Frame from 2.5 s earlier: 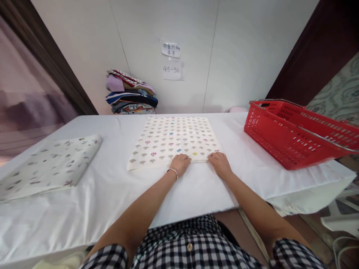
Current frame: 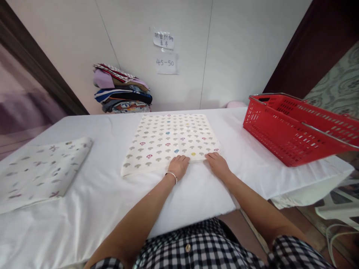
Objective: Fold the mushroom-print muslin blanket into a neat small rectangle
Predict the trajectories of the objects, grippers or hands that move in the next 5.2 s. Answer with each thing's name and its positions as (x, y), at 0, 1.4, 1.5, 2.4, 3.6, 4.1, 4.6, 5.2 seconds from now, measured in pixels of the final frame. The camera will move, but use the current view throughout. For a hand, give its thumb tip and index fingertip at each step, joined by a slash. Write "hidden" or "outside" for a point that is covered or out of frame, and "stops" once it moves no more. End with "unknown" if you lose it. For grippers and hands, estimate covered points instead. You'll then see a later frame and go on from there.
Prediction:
mushroom-print muslin blanket: (172, 139) (173, 139) (172, 139) (169, 144) (144, 167) (140, 108) (156, 93) (174, 146)
left hand: (187, 163)/(189, 161) (184, 164)/(187, 165) (184, 164)/(187, 165) (174, 177)/(182, 172) unknown
right hand: (211, 160)/(205, 157) (214, 161)/(208, 159) (213, 160)/(209, 158) (202, 178)/(193, 175) (216, 172)/(213, 172) (209, 88)/(213, 94) (220, 126)/(220, 128) (222, 169)/(217, 169)

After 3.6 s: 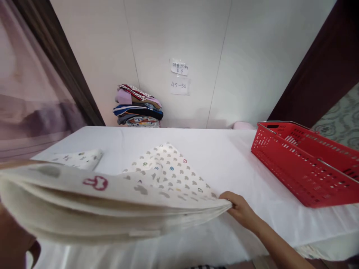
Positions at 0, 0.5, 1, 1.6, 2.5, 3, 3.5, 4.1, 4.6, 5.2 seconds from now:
mushroom-print muslin blanket: (149, 188) (154, 130) (171, 118) (181, 168) (181, 175) stops
right hand: (224, 204)/(220, 203) (219, 115)/(223, 119) (229, 153)/(229, 154) (230, 200)/(224, 198) (134, 205)/(132, 203) (139, 199)/(139, 200) (134, 203)/(133, 203) (135, 205)/(131, 204) (135, 203)/(133, 203) (139, 199)/(139, 197)

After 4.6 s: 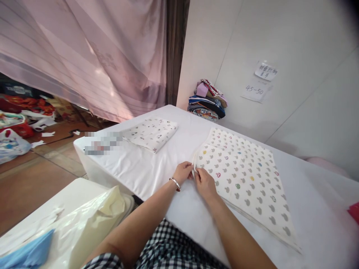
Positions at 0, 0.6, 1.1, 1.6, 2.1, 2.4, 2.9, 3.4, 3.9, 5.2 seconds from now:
mushroom-print muslin blanket: (245, 173) (244, 172) (244, 172) (243, 171) (243, 171) (243, 171) (241, 172) (237, 168) (240, 165) (243, 169)
left hand: (194, 166)/(194, 167) (193, 168)/(192, 163) (195, 168)/(193, 161) (197, 167)/(195, 163) (194, 167)/(192, 161) (197, 165)/(194, 161) (189, 169)/(190, 161) (189, 167)/(189, 160) (192, 167)/(190, 160) (226, 193)/(224, 196)
right hand: (197, 173)/(194, 172) (201, 172)/(199, 170) (200, 173)/(197, 171) (198, 173)/(197, 171) (201, 173)/(198, 170) (198, 174)/(195, 172) (204, 187)/(199, 185) (285, 238)/(279, 232) (289, 239)/(281, 232) (252, 210)/(246, 209)

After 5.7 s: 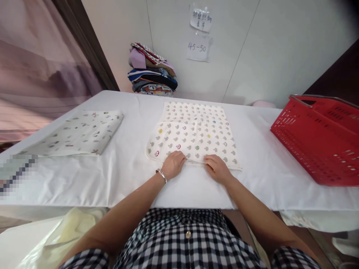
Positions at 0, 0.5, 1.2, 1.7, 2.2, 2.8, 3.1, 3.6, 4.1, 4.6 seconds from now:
left hand: (185, 159)/(186, 162) (186, 159)/(187, 161) (187, 162)/(189, 162) (187, 164)/(189, 165) (190, 166)/(191, 165) (187, 164)/(192, 162) (187, 163)/(191, 160) (189, 164)/(192, 164) stops

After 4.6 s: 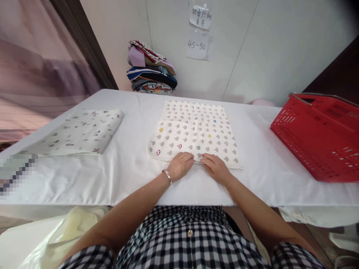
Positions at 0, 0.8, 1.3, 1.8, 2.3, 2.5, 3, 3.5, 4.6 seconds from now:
left hand: (192, 162)/(193, 164) (192, 163)/(193, 164) (192, 165)/(195, 165) stops
right hand: (206, 164)/(200, 161) (207, 164)/(202, 162) (206, 167)/(201, 166) (205, 170)/(200, 168) (204, 169)/(199, 167) (203, 170)/(199, 168) (253, 170)/(249, 171) (240, 167)/(244, 173) (240, 167)/(244, 171)

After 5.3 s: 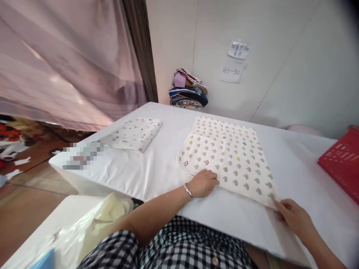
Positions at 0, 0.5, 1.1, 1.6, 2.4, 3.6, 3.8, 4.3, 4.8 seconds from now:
mushroom-print muslin blanket: (225, 153) (230, 157) (232, 157) (232, 155) (232, 156) (232, 156) (232, 156) stops
left hand: (213, 186)/(216, 185) (230, 193)/(229, 193) (213, 192)/(211, 189) (210, 187)/(211, 186) (208, 187)/(210, 184) (209, 190)/(207, 189) (207, 188)/(208, 189) (205, 189)/(204, 192) (186, 177)/(187, 177)
right hand: (273, 201)/(278, 208) (295, 202)/(298, 201) (238, 191)/(234, 190) (221, 191)/(216, 188) (221, 187)/(218, 188) (219, 193)/(216, 191) (220, 192)/(216, 192) (219, 193)/(215, 196) (211, 198)/(206, 192)

